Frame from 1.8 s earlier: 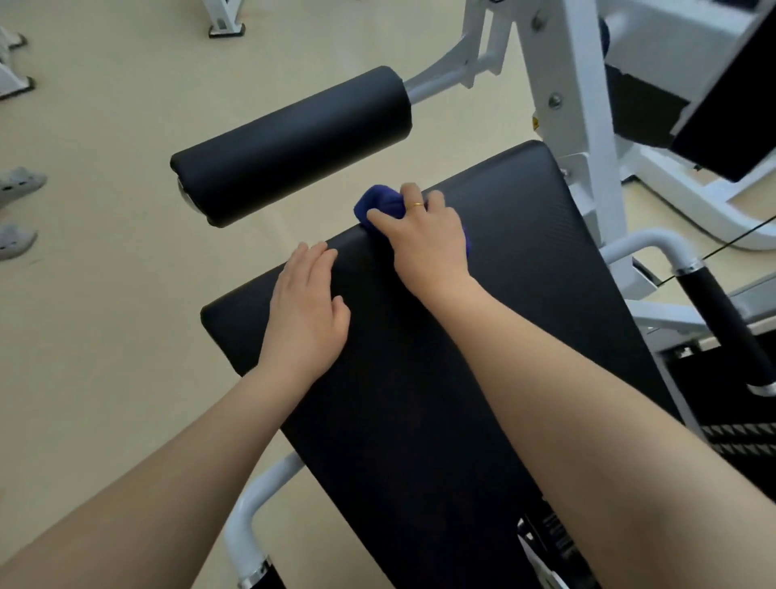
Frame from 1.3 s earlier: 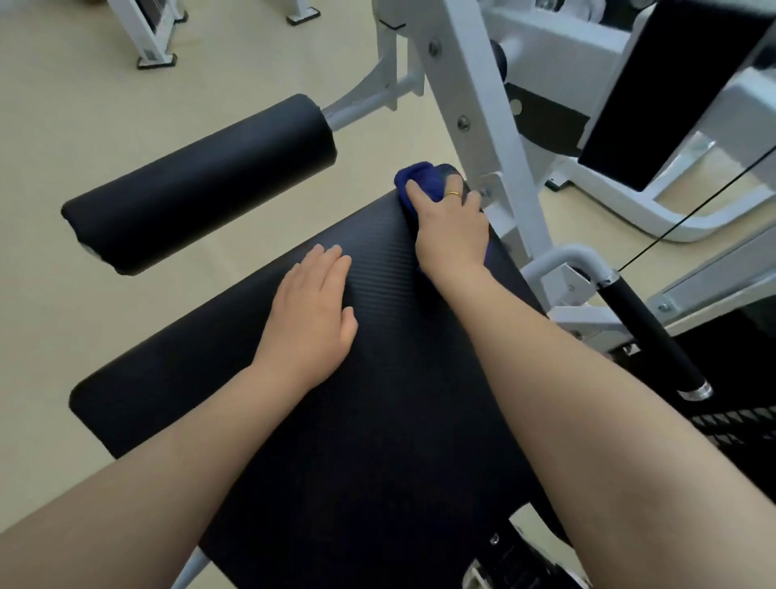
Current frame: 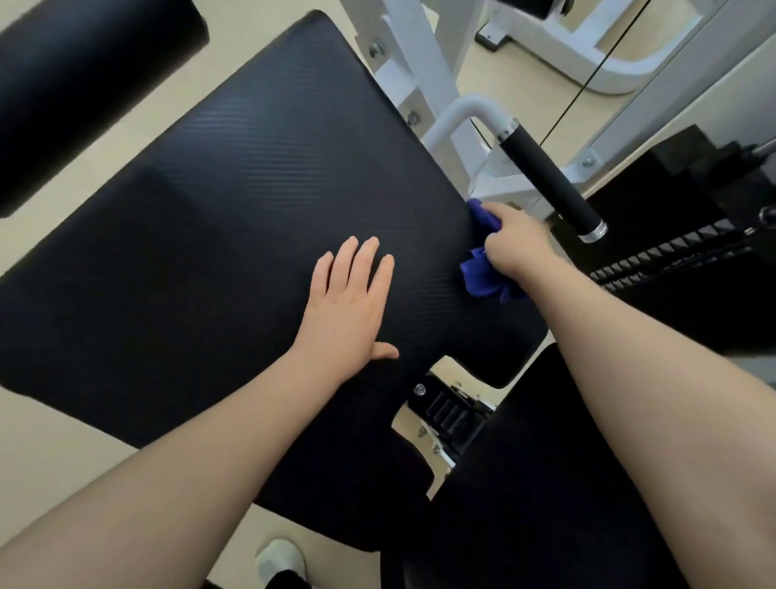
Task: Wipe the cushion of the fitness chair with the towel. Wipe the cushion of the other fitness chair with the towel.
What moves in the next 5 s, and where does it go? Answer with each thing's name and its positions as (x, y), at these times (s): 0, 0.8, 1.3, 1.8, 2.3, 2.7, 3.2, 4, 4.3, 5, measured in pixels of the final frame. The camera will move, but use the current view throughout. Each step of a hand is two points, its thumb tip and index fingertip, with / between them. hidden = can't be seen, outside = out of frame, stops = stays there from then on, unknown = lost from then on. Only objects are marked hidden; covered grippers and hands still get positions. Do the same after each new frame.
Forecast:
dark blue towel: (484, 261) (494, 289) (316, 468) outside outside outside outside outside outside outside
left hand: (393, 353)/(382, 252) (392, 360)/(376, 271) (242, 362)/(248, 303) outside unknown
right hand: (500, 241)/(471, 215) (491, 316)/(508, 294) (346, 460)/(314, 451) outside outside unknown

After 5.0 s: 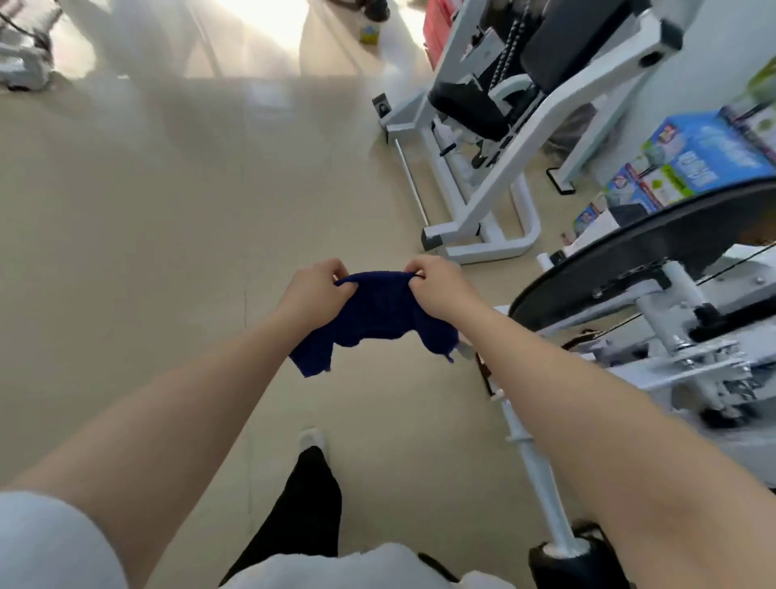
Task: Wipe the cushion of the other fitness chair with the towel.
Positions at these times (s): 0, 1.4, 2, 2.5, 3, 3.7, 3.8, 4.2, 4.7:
dark blue towel: (376, 311) (438, 2) (481, 64) (478, 82) (471, 86) (484, 91) (494, 101) (493, 101) (497, 108)
left hand: (350, 276)/(349, 281) outside/(452, 2) (480, 58)/(488, 57) (466, 80)/(472, 83) (464, 80)/(470, 83) (467, 74)/(470, 85) (468, 76)/(472, 85) (471, 82)/(475, 83) (476, 84)/(470, 85)
right hand: (422, 275)/(400, 275) outside (482, 74)/(490, 60) (478, 83)/(481, 78) (466, 85)/(470, 84) (482, 89)/(484, 92) (494, 97)/(497, 99) (490, 99)/(492, 102) (494, 105)/(496, 109)

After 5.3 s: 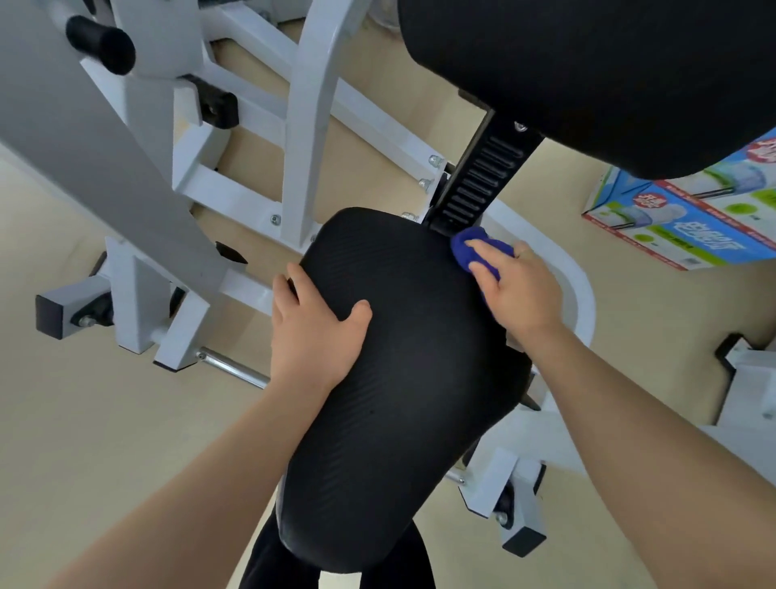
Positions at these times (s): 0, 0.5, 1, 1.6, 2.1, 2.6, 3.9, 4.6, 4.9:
dark blue towel: (477, 250) (494, 269) (500, 295) (493, 298) (461, 290) (410, 270) (287, 417) (322, 474) (373, 409)
left hand: (363, 293)/(298, 250) (381, 326)/(301, 250) (380, 327)/(299, 256) (315, 325)/(318, 317) (303, 330)/(329, 337) (273, 331)/(301, 307) (229, 306)/(294, 325) (269, 374)/(297, 397) (272, 414)/(319, 416)
right hand: (472, 255)/(469, 234) (489, 277)/(483, 260) (503, 307)/(492, 289) (492, 309)/(488, 286) (459, 299)/(455, 272) (403, 276)/(405, 252) (277, 444)/(269, 417) (323, 495)/(307, 458) (363, 438)/(365, 396)

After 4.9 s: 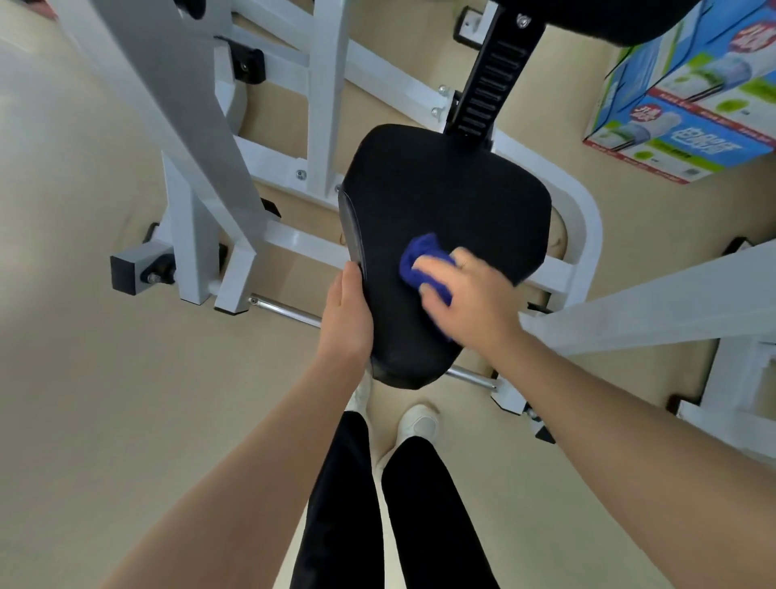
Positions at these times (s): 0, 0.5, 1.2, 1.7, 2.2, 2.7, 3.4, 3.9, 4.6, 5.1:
dark blue towel: (426, 266) (465, 263) (365, 325) (467, 371) (495, 311) (533, 267) (527, 191) (466, 144) (352, 170) (381, 167)
left hand: (354, 262)/(387, 268) (364, 274)/(394, 266) (353, 275)/(381, 289) (386, 259)/(381, 239) (394, 251)/(366, 228) (414, 220)/(365, 192) (396, 136)/(364, 112) (355, 134)/(359, 134) (261, 164)/(285, 173) (256, 175)/(285, 185)
right hand: (422, 283)/(417, 262) (460, 276)/(459, 260) (359, 355)/(355, 339) (472, 362)/(473, 337) (518, 282)/(510, 282) (565, 236)/(550, 232) (536, 165)/(522, 172) (465, 129)/(460, 125) (329, 152)/(326, 167) (323, 184)/(319, 186)

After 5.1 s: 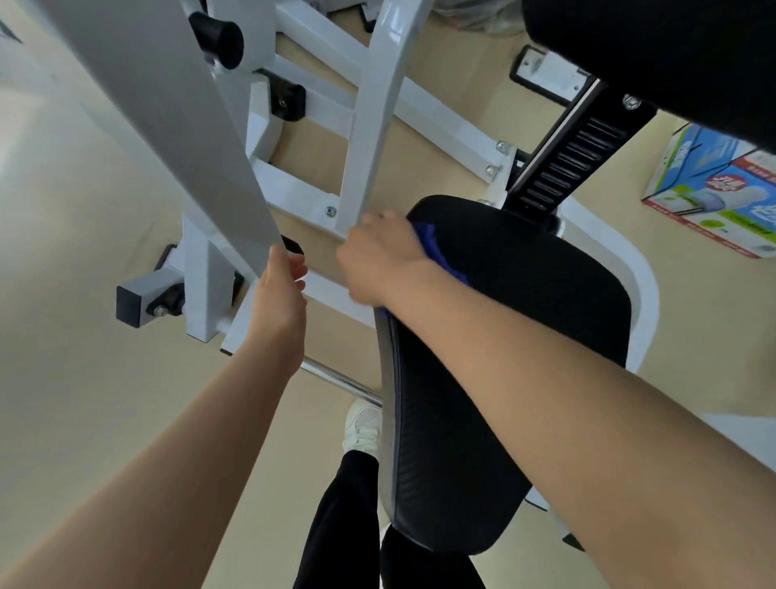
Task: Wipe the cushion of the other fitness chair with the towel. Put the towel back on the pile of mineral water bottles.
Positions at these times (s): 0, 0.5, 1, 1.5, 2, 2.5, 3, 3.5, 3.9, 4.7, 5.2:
dark blue towel: (429, 248) (434, 291) (426, 386) (427, 490) (499, 553) (535, 432) (529, 441) (577, 404) (428, 587) hidden hidden
left hand: (280, 250)/(314, 259) (285, 310)/(323, 311) (263, 361)/(311, 362) (292, 408)/(336, 409) (389, 467)/(422, 462) (408, 444)/(428, 415) (433, 404)/(421, 362) (438, 383)/(408, 334) (445, 451)/(478, 489) unknown
right hand: (359, 263)/(352, 260) (360, 317)/(358, 316) (351, 423)/(356, 429) (425, 555)/(417, 550) (536, 504)/(508, 501) (576, 431)/(565, 414) (569, 428)/(581, 404) (605, 406)/(615, 374) (434, 570)/(390, 530) unknown

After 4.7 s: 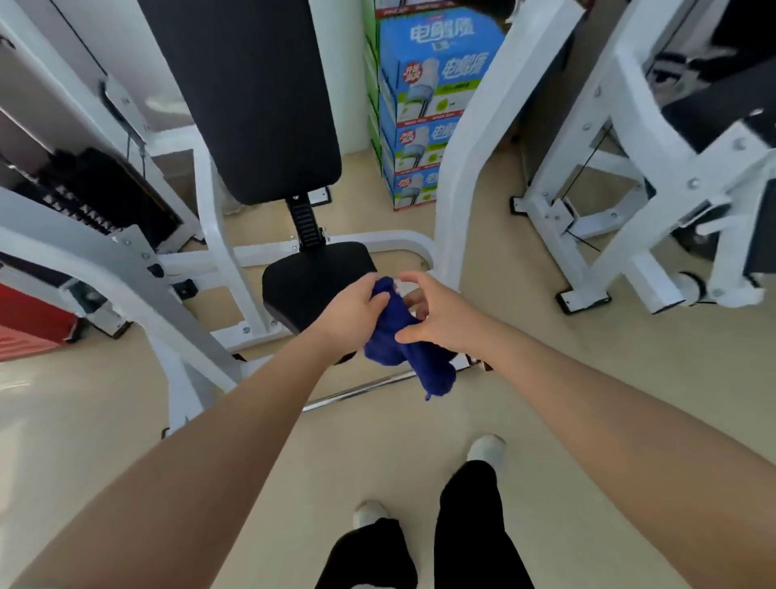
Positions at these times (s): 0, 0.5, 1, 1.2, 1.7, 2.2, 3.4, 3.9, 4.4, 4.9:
dark blue towel: (401, 338) (619, 352) outside outside outside outside outside outside outside outside
left hand: (386, 290)/(394, 286) (640, 308)/(616, 318) outside outside outside outside outside outside outside outside
right hand: (394, 334)/(390, 275) (642, 310)/(646, 304) outside outside outside outside outside outside outside outside

